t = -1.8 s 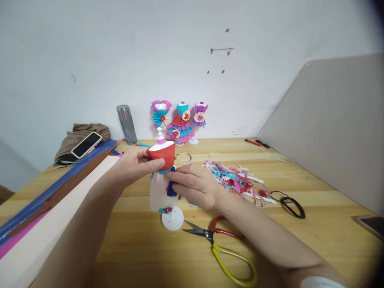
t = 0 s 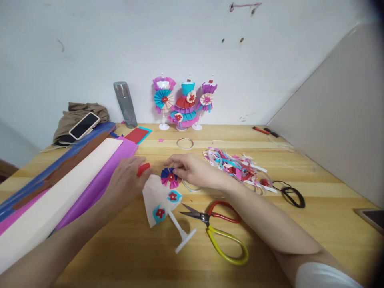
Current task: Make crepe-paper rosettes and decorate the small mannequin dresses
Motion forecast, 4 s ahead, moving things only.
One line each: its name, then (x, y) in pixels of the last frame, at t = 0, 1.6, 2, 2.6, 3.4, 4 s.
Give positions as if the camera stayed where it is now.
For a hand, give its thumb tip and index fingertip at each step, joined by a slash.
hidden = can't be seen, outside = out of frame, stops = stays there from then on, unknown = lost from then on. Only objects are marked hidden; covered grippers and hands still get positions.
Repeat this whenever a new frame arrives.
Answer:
blue and magenta paper rosette: (170, 178) (185, 163) (210, 175) (212, 177) (214, 181) (214, 181)
left hand: (152, 169)/(150, 168) (185, 164)/(185, 164) (204, 177)/(202, 178) unknown
right hand: (176, 172)/(165, 170) (183, 144)/(183, 139) (185, 142)/(182, 143) (187, 139)/(190, 142) (179, 148)/(187, 158) (180, 160)/(180, 164)

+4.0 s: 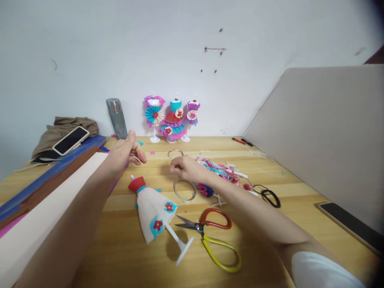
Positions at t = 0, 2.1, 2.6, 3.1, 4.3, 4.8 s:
small mannequin in red and cream dress: (155, 211) (155, 211) (144, 193) (162, 201) stops
scissors with red and yellow handles: (200, 229) (200, 229) (200, 229) (200, 229) (200, 229) (209, 223)
long folded cream crepe paper: (54, 208) (0, 268) outside (82, 196) (125, 200) (123, 204)
left hand: (139, 128)/(142, 158) (91, 169)/(88, 165) (92, 162)/(85, 161) (124, 152)/(122, 151) (159, 167)/(150, 162) (160, 167)/(154, 165)
right hand: (173, 171)/(173, 175) (192, 277)/(181, 257) (168, 218)/(168, 219) (162, 203)/(157, 177) unknown

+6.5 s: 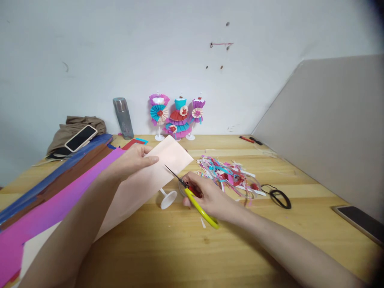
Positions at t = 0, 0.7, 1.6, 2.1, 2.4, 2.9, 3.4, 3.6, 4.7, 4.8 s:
long folded cream crepe paper: (127, 196) (126, 198) (127, 199) (128, 200) (129, 200) (131, 202) stops
left hand: (165, 162)/(162, 164) (165, 162)/(160, 164) (163, 169)/(158, 171) (164, 171)/(160, 173) (166, 169)/(165, 169) (172, 172)/(174, 170) (170, 174)/(171, 174) (171, 175)/(172, 173) (171, 168)/(167, 176) (171, 168)/(167, 176)
right hand: (177, 200)/(187, 192) (177, 197)/(187, 193) (178, 200)/(190, 195) (180, 200)/(188, 195) (182, 199)/(187, 195) (179, 202)/(173, 187) (175, 199)/(178, 193) (176, 198)/(178, 193) (177, 200)/(183, 197) (178, 200)/(183, 197)

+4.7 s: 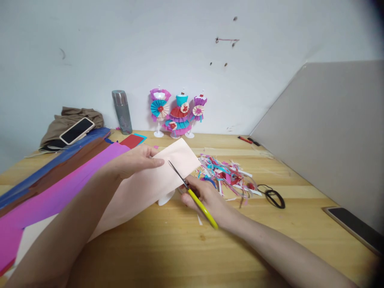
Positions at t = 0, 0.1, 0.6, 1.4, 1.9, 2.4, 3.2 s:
scissors with red and yellow handles: (187, 186) (187, 187) (189, 187) (190, 188) (192, 189) (193, 190) (194, 194)
long folded cream crepe paper: (129, 200) (129, 200) (130, 201) (133, 205) (133, 204) (133, 203) (135, 209)
left hand: (171, 164)/(166, 172) (171, 164)/(166, 172) (175, 167)/(168, 175) (178, 172)/(171, 179) (180, 173)/(172, 180) (179, 173)/(172, 179) (184, 178)/(177, 185)
right hand: (176, 196)/(182, 193) (177, 197)/(182, 194) (182, 194)/(183, 195) (177, 195)/(184, 195) (179, 196)/(187, 198) stops

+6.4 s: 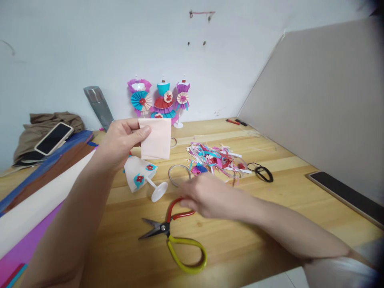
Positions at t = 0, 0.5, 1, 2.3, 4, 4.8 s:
cream crepe paper strip: (156, 138) (146, 138) (152, 148) (164, 131) (167, 147) (164, 145)
left hand: (157, 129)/(158, 130) (147, 131)/(149, 129) (156, 138)/(157, 143) (161, 146)/(158, 141) (168, 135)/(169, 147) (172, 149)/(169, 152)

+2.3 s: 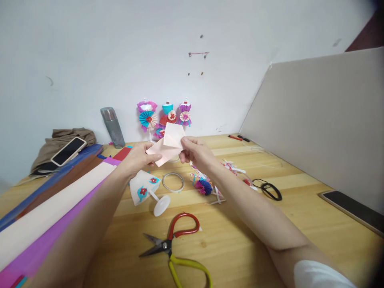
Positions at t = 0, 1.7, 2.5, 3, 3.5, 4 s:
cream crepe paper strip: (168, 145) (170, 159) (168, 157) (151, 140) (150, 152) (143, 169)
left hand: (165, 158)/(162, 154) (171, 148)/(172, 159) (175, 161)/(172, 163) (145, 136)/(144, 137) (137, 136)/(142, 136) (130, 137)/(133, 133)
right hand: (179, 138)/(180, 149) (180, 143)/(185, 152) (178, 145)/(181, 154) (180, 142)/(185, 146) (174, 167)/(179, 167) (169, 212)/(175, 216)

